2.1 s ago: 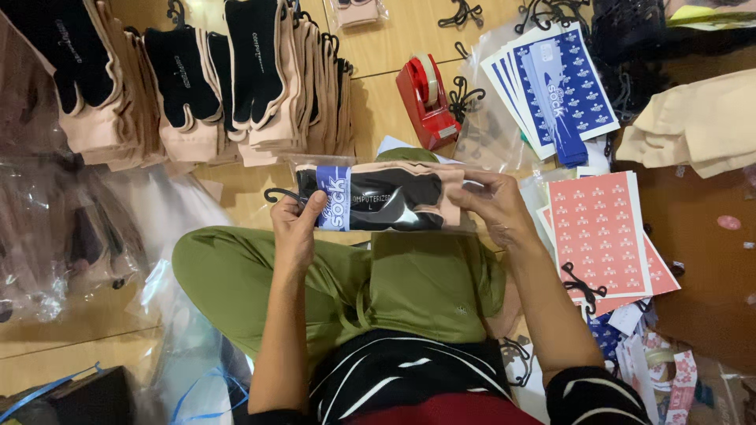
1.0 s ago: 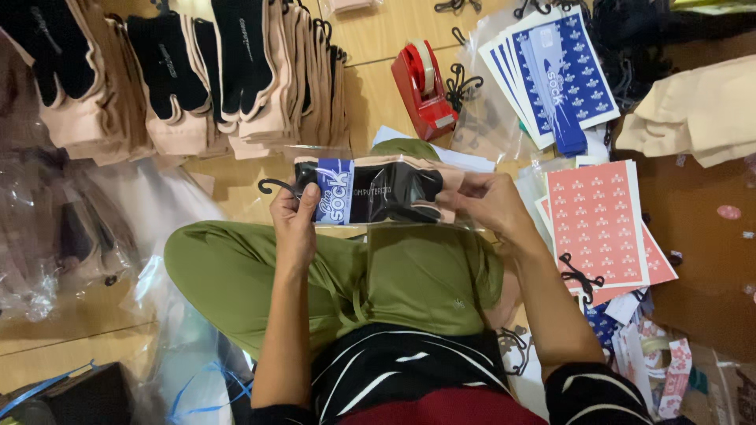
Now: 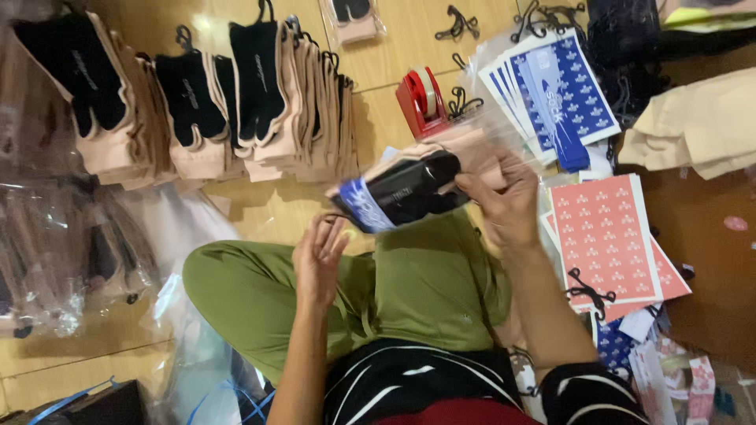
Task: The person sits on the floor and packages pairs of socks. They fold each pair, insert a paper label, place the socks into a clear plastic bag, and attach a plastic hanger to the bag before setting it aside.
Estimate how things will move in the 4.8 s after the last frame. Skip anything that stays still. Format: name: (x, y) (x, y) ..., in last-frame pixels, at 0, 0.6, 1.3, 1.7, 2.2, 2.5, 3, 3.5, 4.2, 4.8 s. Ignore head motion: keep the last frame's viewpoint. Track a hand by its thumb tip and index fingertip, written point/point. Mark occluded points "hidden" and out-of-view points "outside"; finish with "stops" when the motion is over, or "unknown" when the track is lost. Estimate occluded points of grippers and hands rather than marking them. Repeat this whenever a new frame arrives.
bagged pair of black and beige socks: (416, 181) (431, 190) (396, 179) (399, 183) (410, 174) (407, 183) outside (362, 49) stops
pair of black and beige socks: (260, 92) (260, 92) (260, 92) (260, 92) (260, 92) (260, 92) (260, 92) (285, 104) (430, 264) (416, 257)
left hand: (313, 221)/(325, 216) (399, 201)/(403, 188) (385, 236)/(384, 249) (385, 224)/(378, 238) (389, 213)/(381, 227) (381, 213)/(375, 225) (349, 216)/(331, 178) (319, 187)/(259, 137) (419, 265)/(399, 238) (396, 239)/(388, 227)
right hand: (457, 174)/(473, 161) (457, 198)/(455, 184) (436, 231)/(445, 233) (431, 133)/(441, 131) (432, 195)/(437, 192) (414, 186)/(433, 178) (277, 40)/outside (276, 119)/(312, 56) (457, 188)/(460, 169) (492, 162)/(502, 150)

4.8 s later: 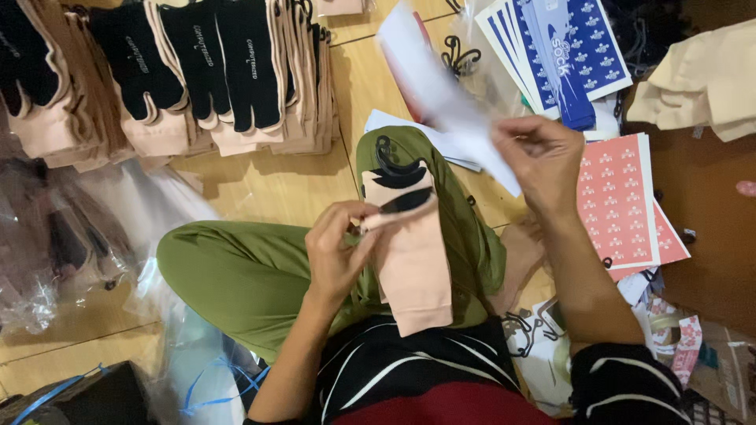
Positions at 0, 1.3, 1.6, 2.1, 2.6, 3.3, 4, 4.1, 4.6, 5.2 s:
pair of black and beige socks: (408, 242) (425, 252) (430, 252) (443, 242) (437, 242) (432, 243) (429, 243) (428, 245) (429, 242) (473, 233)
blue paper label band: (446, 100) (416, 227) (424, 222) (431, 208) (427, 208) (421, 213) (412, 214) (412, 215) (410, 216) (471, 207)
clear plastic bag: hidden hidden hidden hidden hidden hidden hidden hidden (165, 205) (299, 267)
small stack of clear plastic bags: hidden hidden hidden hidden hidden hidden hidden hidden (149, 205) (279, 261)
left hand: (385, 224)/(376, 212) (391, 225)/(399, 214) (410, 204)/(402, 203) (413, 204)/(408, 204) (411, 201)/(407, 201) (193, 173)/(205, 155) (167, 213)/(138, 231) (173, 217)/(152, 232) (155, 229)/(158, 231) (291, 281)/(268, 286)
right hand: (491, 133)/(503, 119) (459, 224)/(449, 203) (436, 207)/(435, 208) (427, 90)/(435, 85) (468, 137)/(489, 138) (415, 244)/(439, 199) (392, 232)/(422, 192) (394, 232)/(423, 193) (393, 233)/(419, 197) (479, 221)/(491, 178)

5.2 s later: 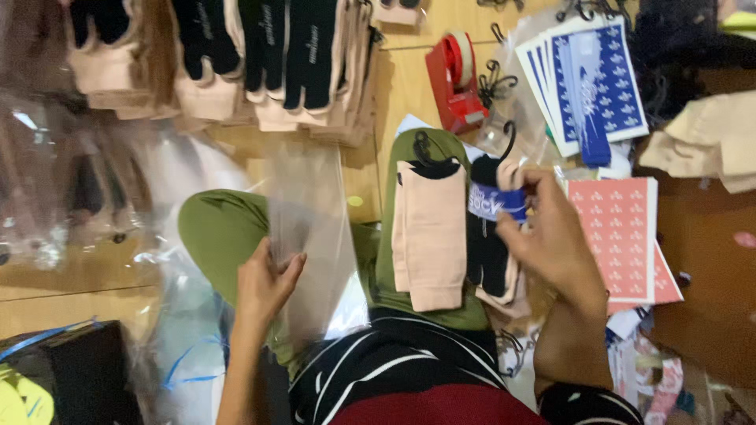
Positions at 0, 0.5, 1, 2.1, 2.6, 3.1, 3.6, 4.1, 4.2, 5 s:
pair of black and beige socks: (495, 227) (461, 218) (439, 210) (441, 217) (438, 224) (417, 205) (379, 188) (442, 235) (447, 238) (403, 176)
blue paper label band: (496, 203) (455, 196) (441, 182) (425, 190) (415, 187) (387, 163) (410, 191) (433, 220) (440, 231) (351, 146)
clear plastic bag: (313, 242) (280, 231) (386, 179) (352, 128) (359, 177) (390, 189) (370, 184) (444, 240) (449, 241) (418, 187)
small stack of clear plastic bags: (310, 224) (325, 211) stops
left hand: (304, 255)/(280, 256) (252, 250)/(242, 249) (402, 213)/(394, 202) (400, 187)/(320, 147) (403, 197)/(384, 187) (416, 214)/(412, 210) (387, 198)/(378, 200) (400, 166)/(388, 132) (413, 181)/(402, 165) (364, 160)/(274, 84)
right hand: (502, 217)/(520, 178) (463, 198)/(462, 187) (434, 219)/(438, 204) (439, 212)/(452, 219) (466, 239)/(473, 226) (446, 215)/(455, 180) (452, 182)/(445, 168) (416, 154)/(420, 165) (413, 166)/(426, 178) (499, 141)/(485, 161)

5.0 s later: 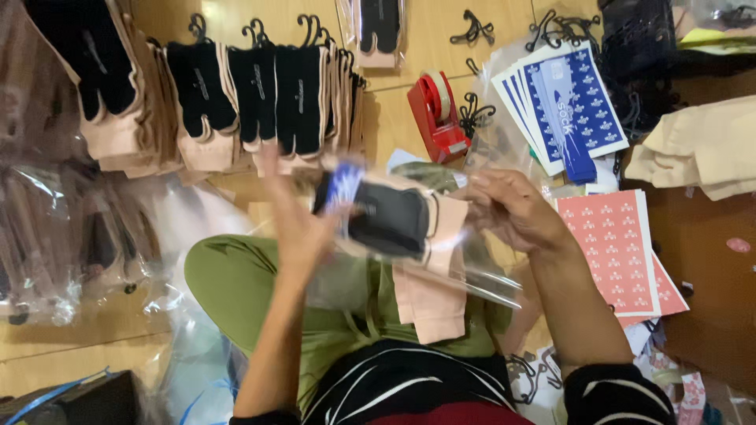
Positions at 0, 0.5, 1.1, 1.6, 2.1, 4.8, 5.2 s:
pair of black and beige socks: (393, 217) (415, 161) (413, 172) (421, 178) (442, 100) (437, 43) (437, 43)
blue paper label band: (343, 194) (374, 167) (407, 139) (418, 144) (417, 99) hidden hidden
clear plastic bag: (408, 227) (415, 163) (413, 172) (421, 178) (442, 100) (437, 43) (437, 43)
left hand: (356, 205)/(270, 145) (392, 217)/(388, 200) (396, 214)/(395, 223) (409, 208)/(401, 222) (388, 203)/(355, 159) (394, 236)/(384, 208) (391, 238)/(382, 212)
right hand: (479, 180)/(468, 198) (461, 196)/(460, 184) (449, 144)/(456, 152) (425, 216)/(440, 200) (489, 112)/(481, 99) (654, 194)/(661, 185) unknown

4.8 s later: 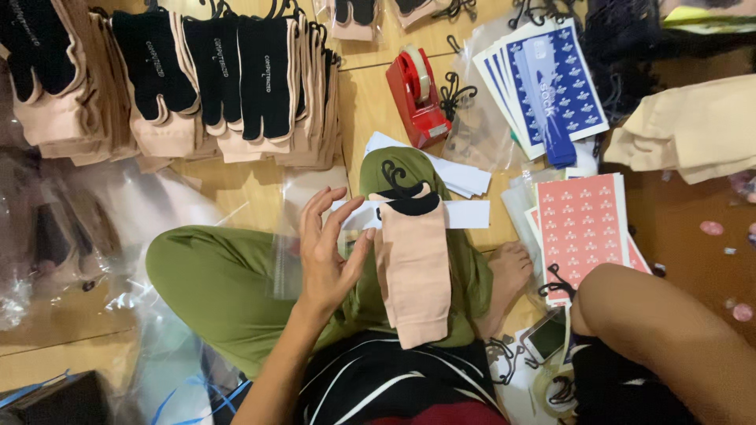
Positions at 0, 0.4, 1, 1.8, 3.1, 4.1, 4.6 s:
pair of black and beige socks: (417, 269) (417, 269) (417, 269) (417, 271) (429, 265) (412, 238) (466, 272)
blue paper label band: (455, 215) (455, 215) (410, 218) (412, 231) (416, 222) (406, 213) (446, 251)
left hand: (371, 228)/(360, 199) (368, 230)/(358, 203) (354, 217)/(343, 195) (399, 215)/(394, 213) (395, 216)/(397, 212) (362, 247)/(339, 211) (313, 211)/(315, 226)

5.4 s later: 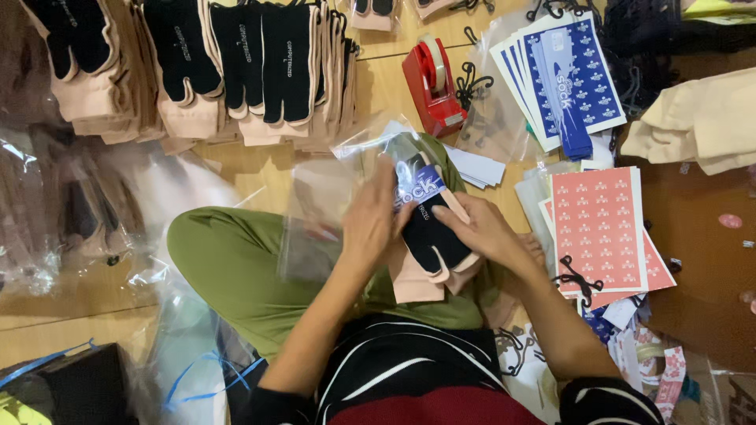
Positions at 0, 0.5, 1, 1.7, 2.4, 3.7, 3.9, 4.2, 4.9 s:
pair of black and beige socks: (430, 218) (405, 186) (397, 194) (440, 231) (411, 198) (404, 147) (409, 151) (413, 148) (431, 127)
blue paper label band: (417, 184) (376, 151) (352, 173) (444, 250) (405, 251) (399, 105) (408, 105) (416, 101) (413, 100)
clear plastic bag: (384, 159) (370, 148) (393, 194) (442, 233) (411, 198) (404, 149) (410, 153) (413, 150) (431, 127)
left hand: (409, 197)/(379, 156) (405, 208)/(396, 205) (421, 244)/(418, 234) (422, 217)/(410, 198) (432, 188)/(402, 136) (383, 180)/(383, 195) (382, 181)/(384, 199) (384, 174)/(382, 197) (380, 172)/(378, 146)
right hand: (428, 214)/(447, 220) (432, 223)/(459, 151) (449, 163)/(440, 171) (420, 184)/(437, 207) (456, 121)/(445, 118) (447, 134)/(451, 138) (444, 112)/(452, 111) (465, 140)/(465, 145) (437, 162)/(415, 109)

